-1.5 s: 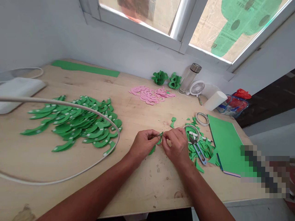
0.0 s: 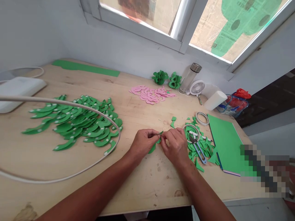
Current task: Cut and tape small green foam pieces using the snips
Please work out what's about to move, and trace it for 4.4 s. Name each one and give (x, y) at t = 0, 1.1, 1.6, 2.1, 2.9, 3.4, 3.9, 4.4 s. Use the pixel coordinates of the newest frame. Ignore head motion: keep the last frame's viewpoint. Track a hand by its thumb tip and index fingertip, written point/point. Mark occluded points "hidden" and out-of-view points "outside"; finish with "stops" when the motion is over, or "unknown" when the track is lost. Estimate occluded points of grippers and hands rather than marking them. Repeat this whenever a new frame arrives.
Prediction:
curved green foam piece: (156, 143) (155, 143) (155, 143) (157, 143) (160, 141) (163, 141) (163, 137) (163, 138)
right hand: (163, 136)/(163, 140) (163, 136)/(162, 139) (163, 137)/(162, 137) (165, 133)/(164, 137) (166, 133)/(167, 136) (169, 133)/(170, 136) (186, 126)/(183, 125) (202, 136)/(199, 137)

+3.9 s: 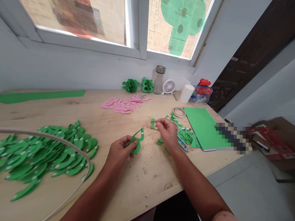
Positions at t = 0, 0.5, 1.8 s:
right hand: (157, 124)/(155, 123) (179, 128)/(177, 129) (174, 130)/(174, 131)

